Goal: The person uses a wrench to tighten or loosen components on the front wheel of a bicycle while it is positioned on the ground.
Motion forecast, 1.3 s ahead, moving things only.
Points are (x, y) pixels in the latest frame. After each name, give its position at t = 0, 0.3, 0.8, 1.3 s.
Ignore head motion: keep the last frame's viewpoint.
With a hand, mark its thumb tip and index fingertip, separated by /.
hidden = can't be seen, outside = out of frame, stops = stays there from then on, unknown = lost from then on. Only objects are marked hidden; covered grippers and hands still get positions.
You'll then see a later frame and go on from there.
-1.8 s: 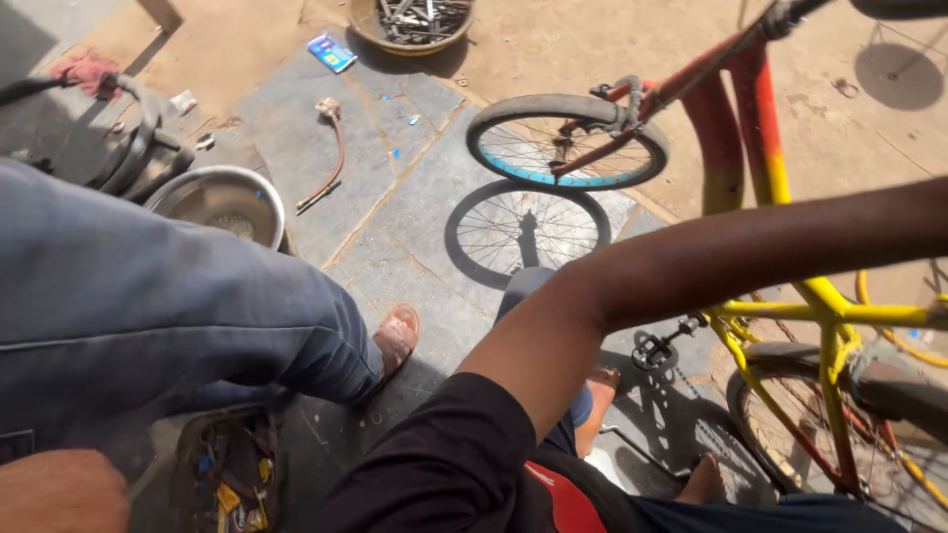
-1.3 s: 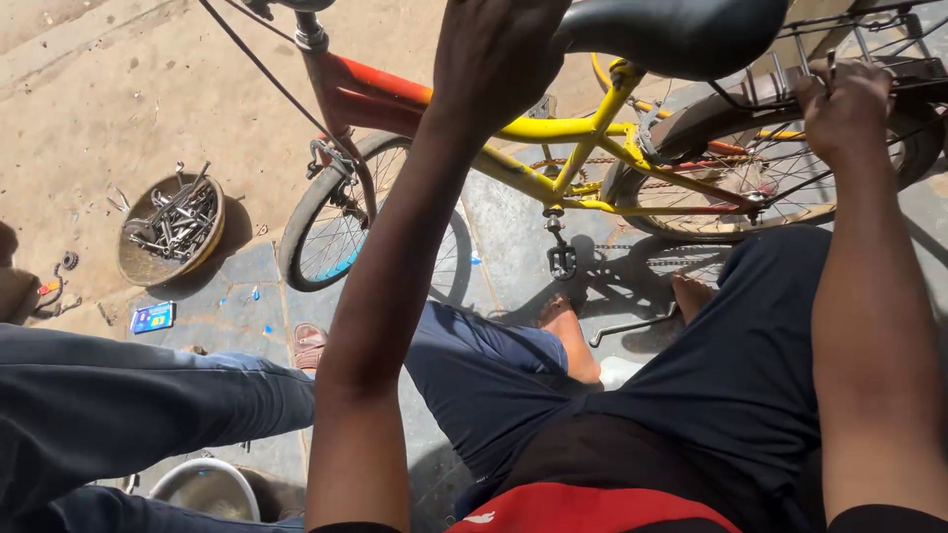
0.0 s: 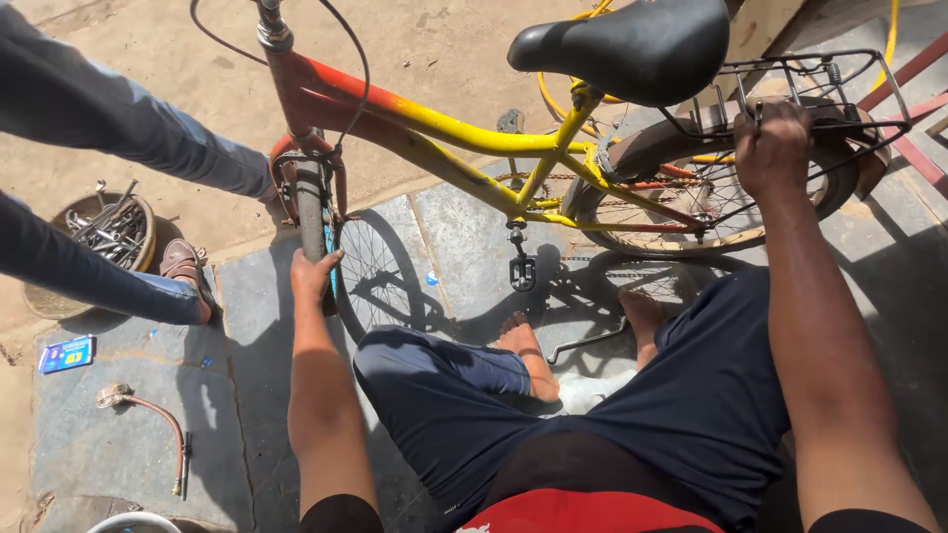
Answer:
red and yellow bicycle: (481, 155) (468, 155) (467, 169) (471, 173)
steel open-ended wrench: (757, 118) (764, 120) (779, 93) (791, 93)
left hand: (339, 252)/(310, 246) (351, 262)/(334, 254) (334, 315)/(321, 297) (321, 318)/(300, 297)
right hand: (747, 121)/(753, 122) (752, 124)/(757, 116) (779, 111)/(774, 111) (791, 98)/(787, 105)

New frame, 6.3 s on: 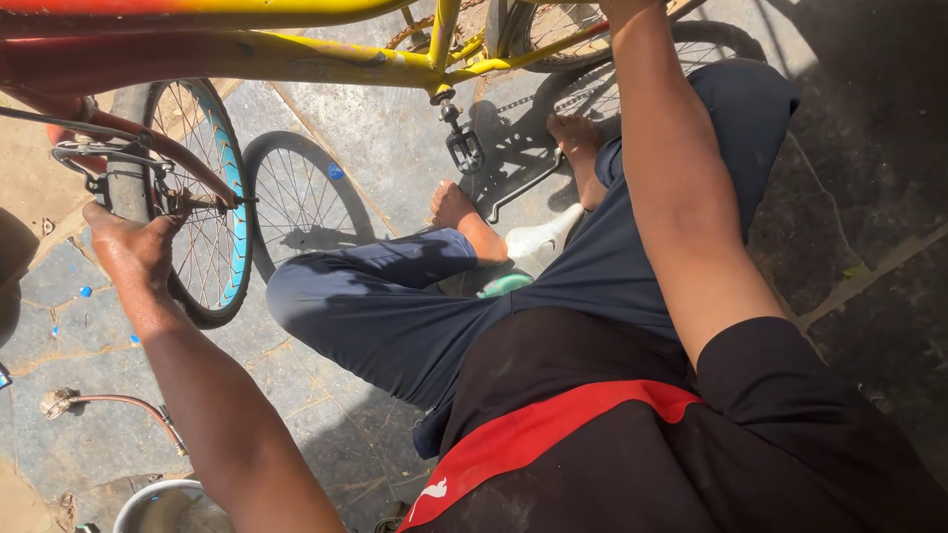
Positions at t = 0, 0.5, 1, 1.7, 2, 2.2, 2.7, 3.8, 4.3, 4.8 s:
red and yellow bicycle: (348, 52) (348, 44) (324, 25) outside outside outside outside outside outside (356, 2)
steel open-ended wrench: hidden hidden hidden hidden hidden hidden hidden (429, 166) (397, 185) (357, 193)
left hand: (183, 213)/(121, 206) (184, 215)/(123, 209) (180, 217)/(119, 215) (232, 189)/(193, 194) (240, 199)/(209, 199) (242, 215)/(215, 210) (237, 197)/(206, 191) (233, 194)/(185, 178) (240, 198)/(175, 177) (241, 198)/(176, 177)

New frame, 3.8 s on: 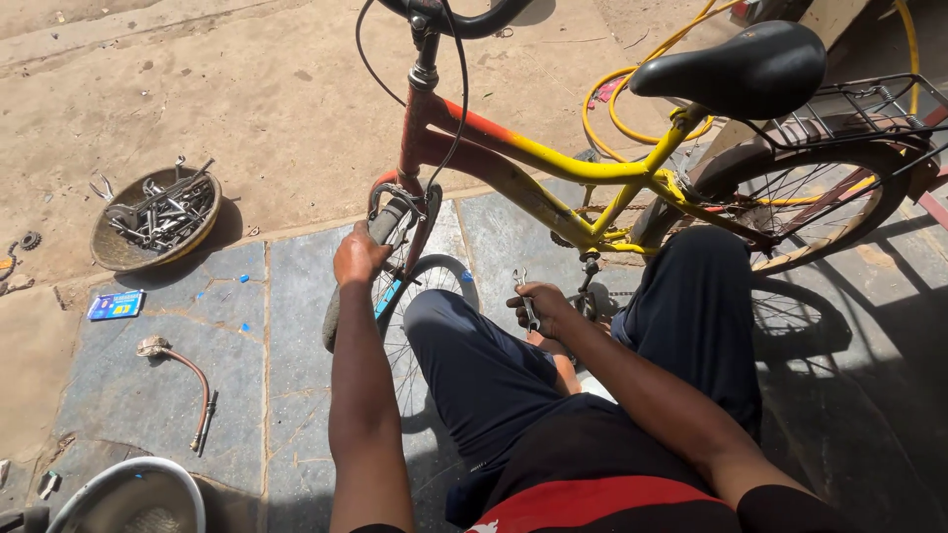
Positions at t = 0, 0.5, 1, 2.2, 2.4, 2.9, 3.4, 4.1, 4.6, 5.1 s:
red and yellow bicycle: (541, 166) (535, 179) (528, 185) (560, 214) (557, 214) (529, 204) (530, 204) (535, 197) (523, 199) (497, 201)
steel open-ended wrench: (526, 301) (501, 300) (478, 287) (441, 316) (435, 309) (428, 316) hidden hidden hidden hidden
left hand: (388, 250)/(364, 226) (386, 256)/(357, 223) (385, 257)/(354, 224) (399, 263)/(396, 263) (400, 262)/(399, 264) (399, 260)/(397, 256) (400, 261)/(394, 244) (410, 258)/(401, 251) (403, 254)/(399, 249) (399, 244)/(396, 239)
right hand: (519, 288)/(516, 291) (494, 284)/(492, 287) (471, 275)/(468, 277) (441, 324)/(438, 325) (439, 316)/(434, 318) (421, 323)/(423, 313) (411, 329)/(421, 323) (387, 333)/(393, 322) (381, 343)/(384, 334) (421, 297)/(424, 292)

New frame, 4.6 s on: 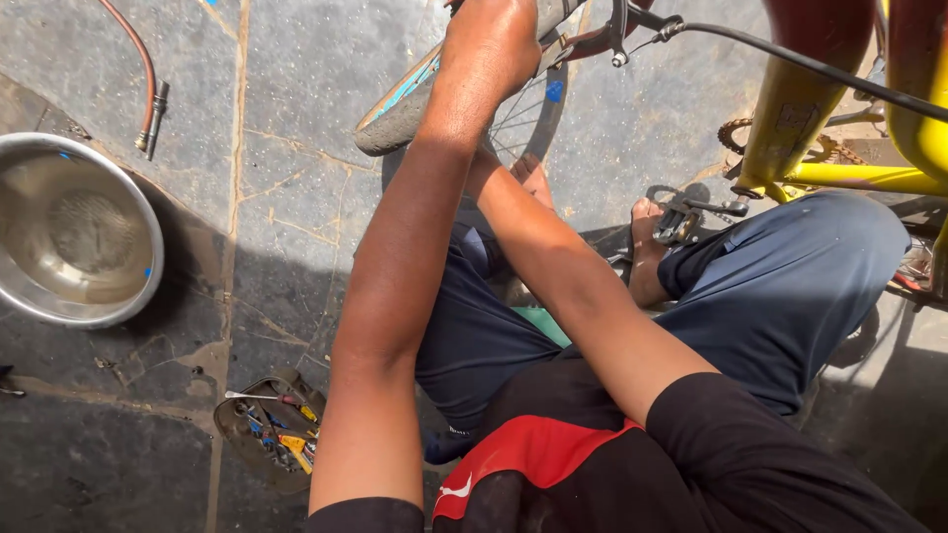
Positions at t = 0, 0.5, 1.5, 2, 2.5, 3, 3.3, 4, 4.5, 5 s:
red and yellow bicycle: (807, 104) (780, 110) (832, 107) (829, 103) (808, 112) (886, 126) (870, 160) (869, 111) (865, 90) (884, 129)
steel open-ended wrench: hidden hidden (588, 84) (575, 101) (562, 118) (550, 134) (553, 172) (825, 136) outside outside
left hand: (523, 35)/(520, 17) (530, 20)/(529, 3) (518, 46)/(521, 26) (517, 37)/(522, 15) (513, 31)/(524, 6) (511, 28)/outside (492, 36)/outside (505, 58)/outside (502, 59)/outside (505, 135)/(446, 16)
right hand: (411, 123)/(418, 105) (488, 58)/(494, 48) (570, 59)/(570, 67) (546, 53)/(541, 52) (534, 51)/(521, 41) (553, 94)/(539, 108) (554, 135)/(541, 145) (895, 86)/(863, 88) outside outside

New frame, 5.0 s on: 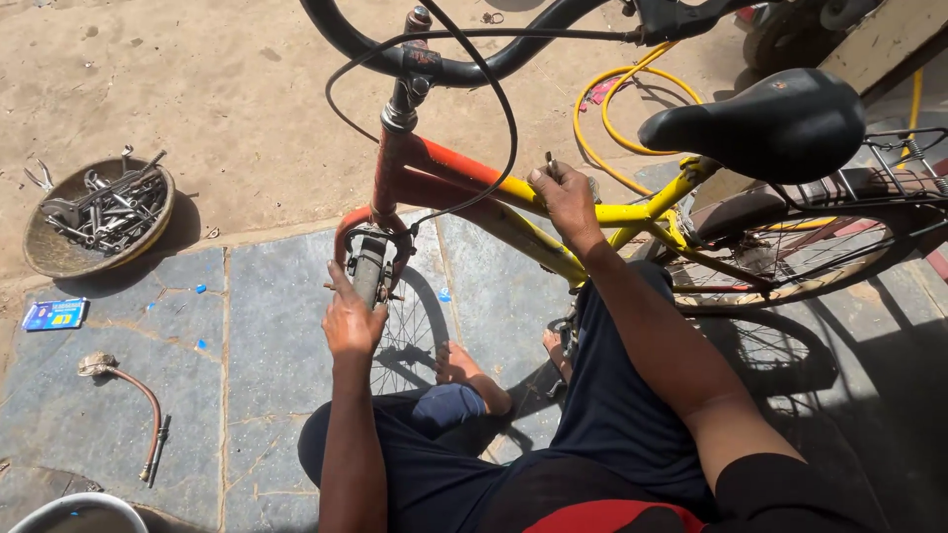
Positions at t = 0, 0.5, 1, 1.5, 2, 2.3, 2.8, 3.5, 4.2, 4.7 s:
red and yellow bicycle: (541, 210) (532, 202) (555, 190) (536, 191) (534, 192) (531, 207) (538, 213) (522, 213) (542, 239) (540, 215)
steel open-ended wrench: (555, 175) (528, 187) (544, 181) (544, 173) (540, 173) (533, 182) (525, 172) (511, 179) (589, 233) (560, 199)
left hand: (384, 308)/(322, 261) (383, 321)/(357, 294) (340, 308)/(326, 275) (331, 279)/(284, 250) (311, 492)/(292, 495) (427, 506)/(421, 505) outside outside outside outside
right hand: (533, 173)/(531, 179) (519, 202)/(521, 169) (542, 190)/(531, 160) (527, 188)/(527, 155) (520, 189)/(525, 158) (516, 199)/(523, 169) (516, 192)/(528, 173) (496, 196)/(510, 170) (573, 241)/(570, 217) (559, 213)/(557, 184)

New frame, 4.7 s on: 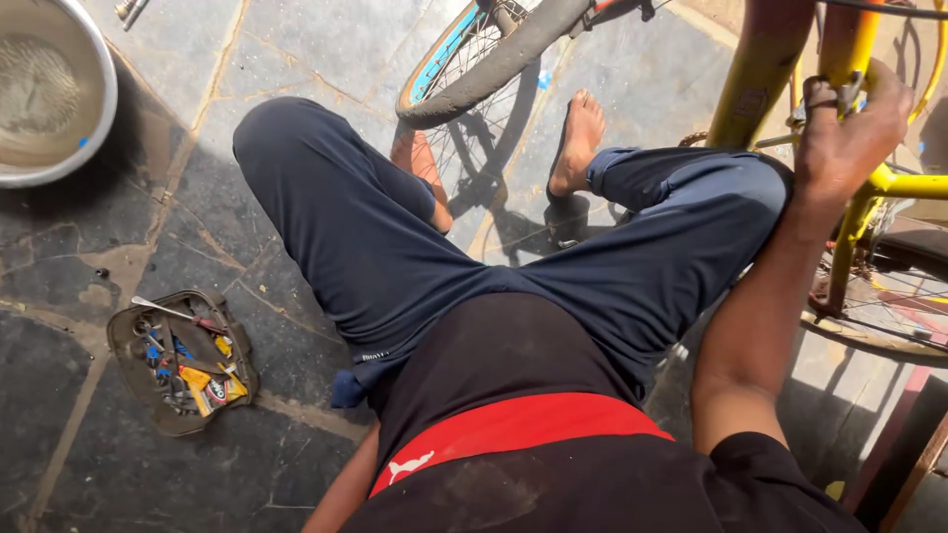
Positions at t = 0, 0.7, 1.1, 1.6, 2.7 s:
red and yellow bicycle: (815, 96) (852, 132) (852, 132) (852, 132) (874, 121)
steel open-ended wrench: (849, 95) (699, 163) (702, 173) (712, 179) (706, 191)
left hand: (387, 332)/(389, 330) (352, 163)/(325, 152) (382, 179)/(378, 178) (398, 282)/(391, 286) (512, 63)/(554, 2)
right hand: (826, 110)/(868, 75) (678, 171)/(681, 141) (680, 179)/(686, 151) (675, 183)/(679, 161) (696, 204)/(693, 190)

